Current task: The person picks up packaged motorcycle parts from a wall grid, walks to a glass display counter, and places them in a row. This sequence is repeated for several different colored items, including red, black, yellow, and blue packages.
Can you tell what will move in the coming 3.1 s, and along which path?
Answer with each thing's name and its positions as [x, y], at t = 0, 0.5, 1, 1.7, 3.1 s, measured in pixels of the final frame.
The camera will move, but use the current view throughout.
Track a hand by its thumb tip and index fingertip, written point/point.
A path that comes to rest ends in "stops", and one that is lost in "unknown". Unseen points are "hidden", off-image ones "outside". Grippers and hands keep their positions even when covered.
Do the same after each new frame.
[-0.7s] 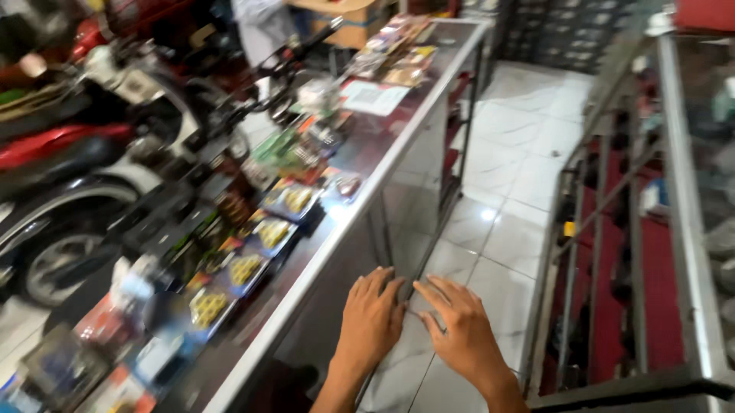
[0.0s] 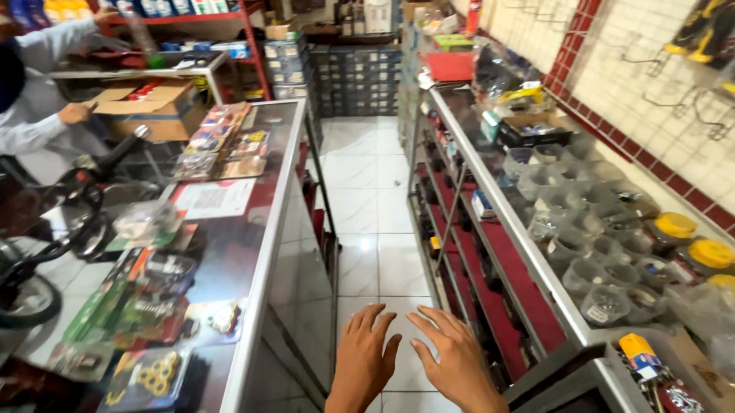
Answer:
left hand: [398, 338]/[391, 315] [400, 301]/[397, 282] [418, 253]/[415, 238] [453, 204]/[451, 190] [419, 118]/[419, 108]
right hand: [414, 343]/[411, 314] [421, 304]/[419, 277] [438, 255]/[438, 233] [466, 203]/[467, 184] [429, 119]/[430, 107]

